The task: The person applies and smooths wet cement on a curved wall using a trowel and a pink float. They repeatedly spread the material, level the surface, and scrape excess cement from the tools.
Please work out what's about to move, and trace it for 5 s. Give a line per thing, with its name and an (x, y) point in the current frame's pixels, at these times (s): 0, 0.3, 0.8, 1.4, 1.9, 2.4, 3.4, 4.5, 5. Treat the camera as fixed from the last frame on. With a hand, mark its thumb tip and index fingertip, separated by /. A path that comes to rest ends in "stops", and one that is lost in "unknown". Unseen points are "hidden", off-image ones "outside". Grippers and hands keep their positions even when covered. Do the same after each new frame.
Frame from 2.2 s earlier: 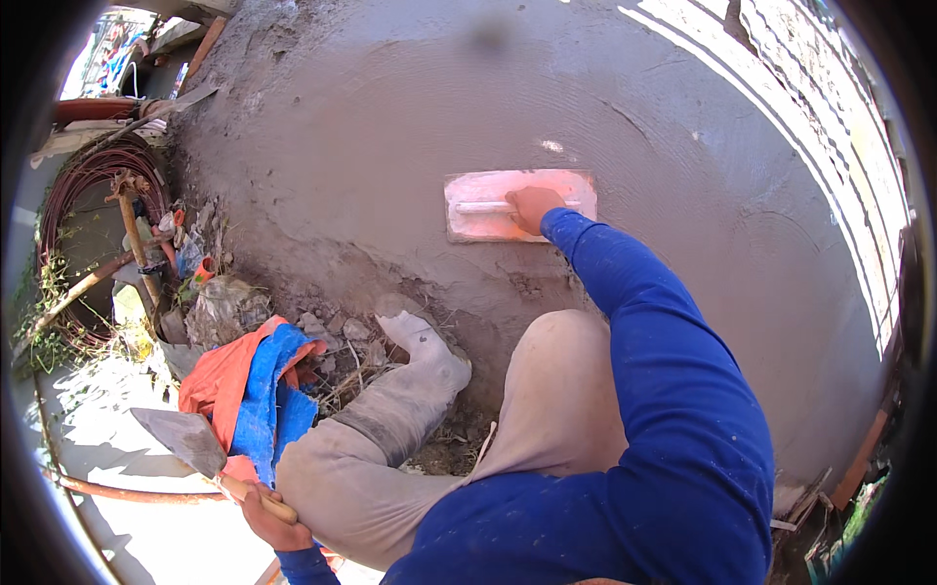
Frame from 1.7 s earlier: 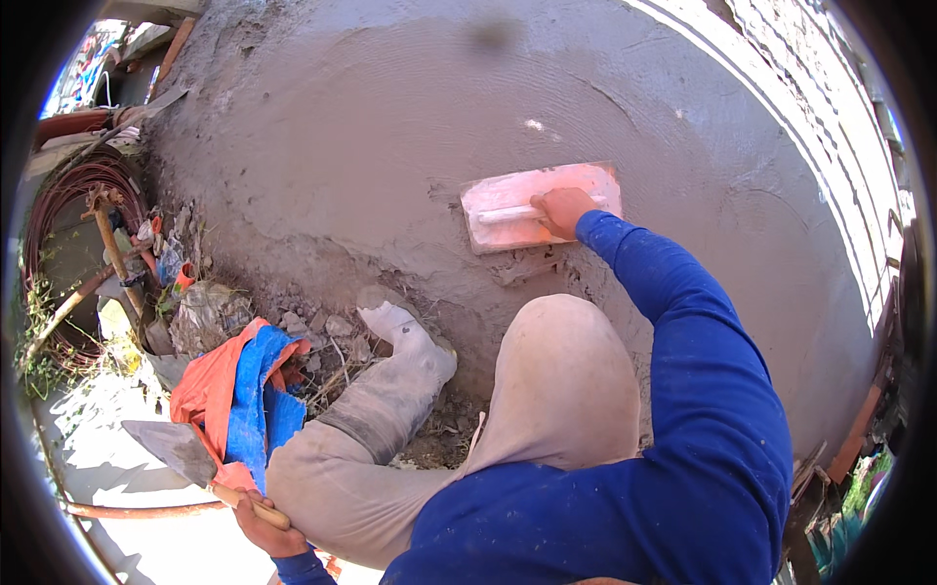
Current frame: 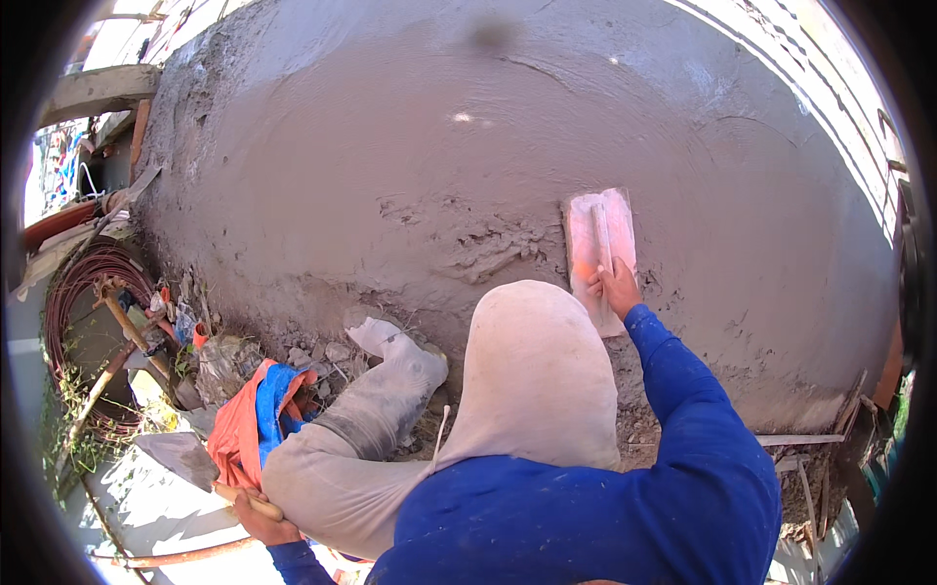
pink plastering float: (602, 260) (574, 233) (551, 192) (525, 189) (517, 214) (549, 230) (536, 277) (521, 252) (513, 237)
right hand: (601, 268)/(602, 275) (567, 240)/(574, 246) (545, 189)/(556, 195) (519, 183)/(531, 191) (507, 210)/(520, 216) (538, 233)/(549, 229) (551, 305)/(547, 294) (517, 270)/(526, 258) (510, 256)/(519, 243)

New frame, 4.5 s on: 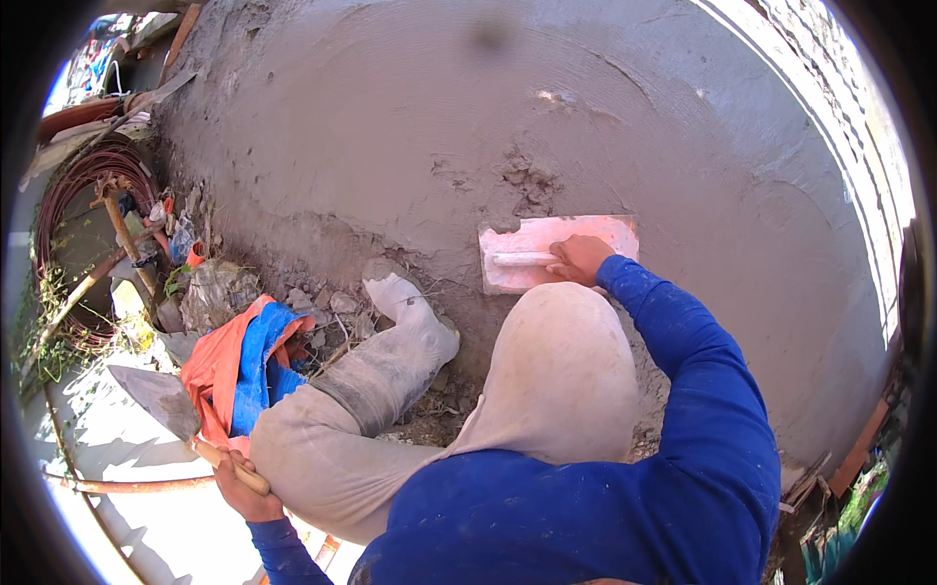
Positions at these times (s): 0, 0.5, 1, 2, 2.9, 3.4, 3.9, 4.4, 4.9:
pink plastering float: (559, 253) (555, 237) (551, 233) (551, 204) (619, 182) (524, 128) (473, 175) (653, 234) (569, 122)
metal trowel with wooden handle: (180, 421) (181, 421) (185, 425) (178, 415) (172, 387) (177, 381) (182, 397) (166, 387) (171, 379)
left hand: (219, 457)/(224, 448) (221, 454)/(226, 446) (224, 453)/(228, 447) (216, 448)/(223, 443) (210, 428)/(213, 423) (206, 421)/(211, 413) (214, 431)/(220, 425) (205, 418)/(210, 414) (207, 420)/(211, 417)
right hand: (552, 270)/(563, 260) (548, 254)/(559, 244) (542, 247)/(553, 240) (544, 203)/(555, 202) (622, 165)/(620, 177) (512, 109)/(525, 120) (457, 181)/(469, 173) (664, 223)/(666, 234) (561, 106)/(574, 115)

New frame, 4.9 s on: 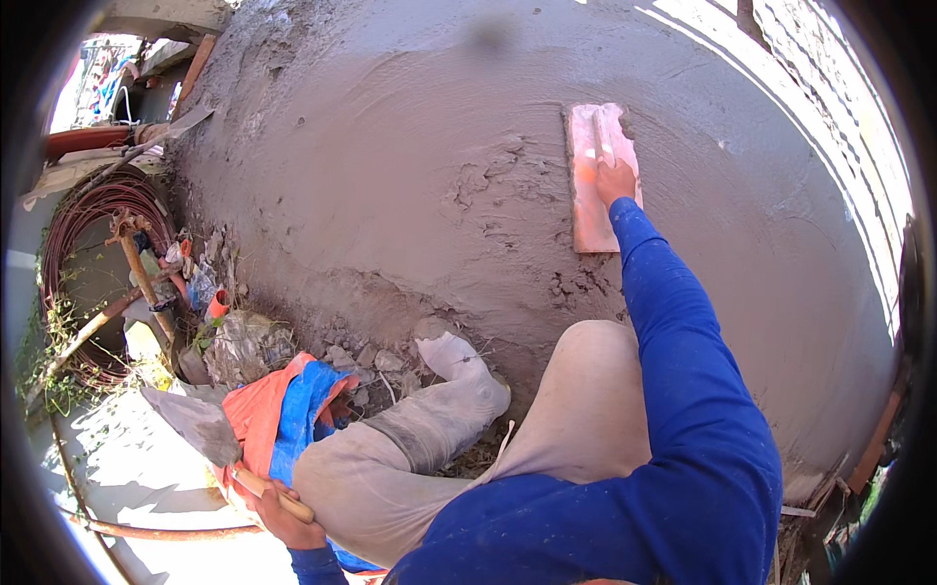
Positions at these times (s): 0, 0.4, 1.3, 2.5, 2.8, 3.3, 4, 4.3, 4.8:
pink plastering float: (603, 177) (481, 186) (597, 170) (657, 190) (710, 273) (699, 229) (442, 196) (482, 243) (659, 338)
metal trowel with wooden handle: (218, 446) (225, 449) (230, 470) (234, 470) (220, 459) (215, 440) (232, 461) (234, 460) (211, 437)
left hand: (263, 488)/(265, 483) (268, 489)/(269, 480) (277, 507)/(271, 494) (271, 494)/(277, 493) (265, 489)/(271, 489) (259, 474)/(263, 475) (298, 497)/(280, 495) (302, 499)/(285, 497) (259, 474)/(264, 470)
right hand: (597, 161)/(607, 168) (463, 181)/(477, 178) (584, 159)/(595, 163) (652, 178)/(660, 181) (719, 263)/(726, 271) (709, 215)/(712, 223) (430, 199)/(432, 187) (477, 260)/(471, 247) (638, 365)/(633, 353)

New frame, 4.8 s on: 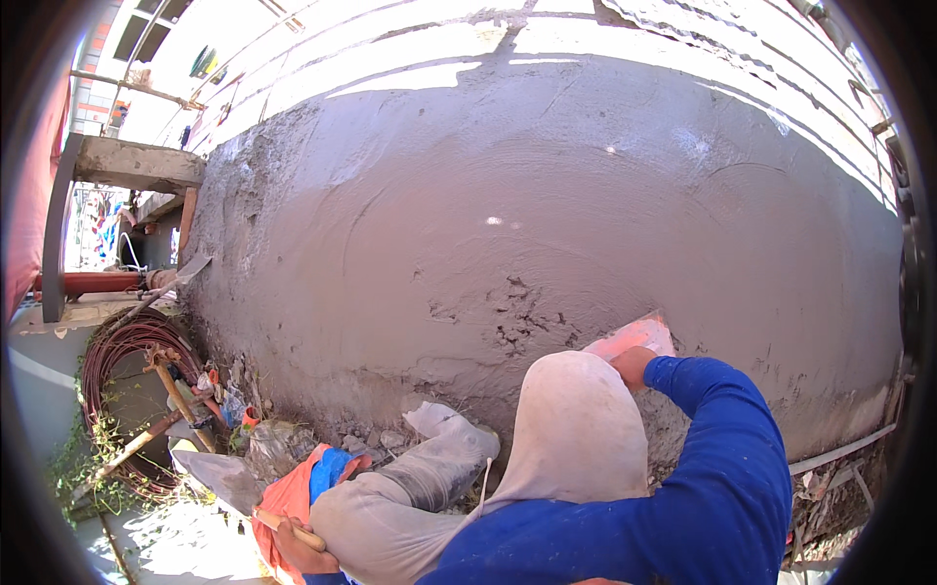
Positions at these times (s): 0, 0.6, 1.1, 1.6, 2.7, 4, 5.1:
pink plastering float: (627, 350) (564, 266) (684, 282) (557, 282) (570, 313) (522, 321) (450, 310)
metal trowel with wooden handle: (240, 494) (232, 490) (235, 486) (239, 502) (246, 515) (264, 549) (278, 565)
left hand: (279, 522)/(284, 520) (270, 519)/(277, 522) (275, 516)/(279, 519) (281, 533)/(285, 531) (289, 541)/(291, 539) (310, 570)/(312, 565) outside/(327, 583)
right hand: (614, 382)/(608, 372) (557, 270)/(556, 262) (691, 269)/(701, 270) (551, 284)/(558, 270) (571, 330)/(573, 318) (524, 329)/(518, 319) (452, 317)/(444, 311)

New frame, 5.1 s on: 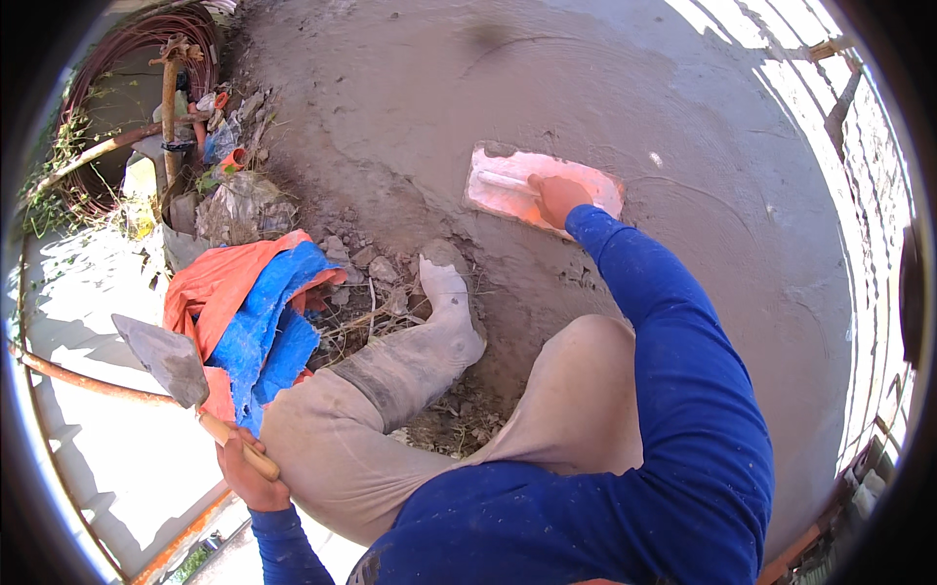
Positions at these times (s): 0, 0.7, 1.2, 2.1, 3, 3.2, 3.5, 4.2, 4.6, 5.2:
pink plastering float: (545, 192) (673, 307) (685, 345) stops
metal trowel with wooden handle: (183, 385) (180, 349) (493, 238) (556, 251) (607, 248) (585, 256) (544, 252) (517, 303) (528, 308) (559, 272)
left hand: (230, 436)/(233, 428) (226, 406)/(223, 392) (429, 342)/(422, 326) (498, 296)/(488, 287) (547, 295)/(543, 294) (532, 298)/(528, 295) (501, 298)/(497, 297) (463, 343)/(455, 344) (472, 357)/(465, 358) (496, 340)/(489, 341)
right hand: (543, 200)/(537, 187) (672, 315)/(679, 308) (688, 342)/(695, 345) stops

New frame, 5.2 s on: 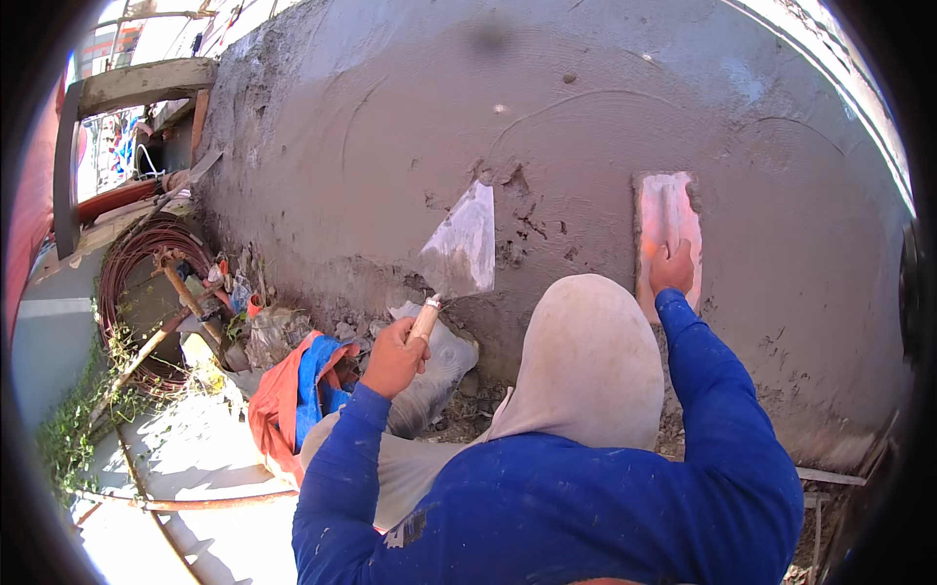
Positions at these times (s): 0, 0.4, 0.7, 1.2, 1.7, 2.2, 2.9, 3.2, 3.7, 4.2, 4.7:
pink plastering float: (669, 246) (669, 246) (668, 244) (667, 245) (667, 245) (668, 245) (668, 245) (666, 247) (665, 245) (649, 225) (560, 130)
metal trowel with wooden handle: (451, 265) (455, 311) (464, 309) (456, 320) (463, 312) (437, 259) (434, 229) (416, 193) (355, 197) (319, 366) (335, 362)
left hand: (424, 343)/(426, 346) (429, 366)/(430, 366) (443, 361)/(443, 364) (437, 373)/(435, 369) (426, 368)/(420, 353) (396, 336)/(397, 311) (392, 299)/(391, 274) (383, 271)/(381, 248) (330, 281)/(324, 257) (320, 408)/(311, 398) (335, 410)/(327, 401)
right hand: (665, 246)/(677, 244) (663, 247)/(678, 242) (663, 246)/(678, 242) (664, 247)/(678, 244) (664, 247)/(677, 245) (663, 247)/(677, 245) (662, 247)/(674, 248) (663, 247)/(674, 249) (663, 244)/(675, 246) (650, 218)/(663, 216) (554, 120)/(568, 114)

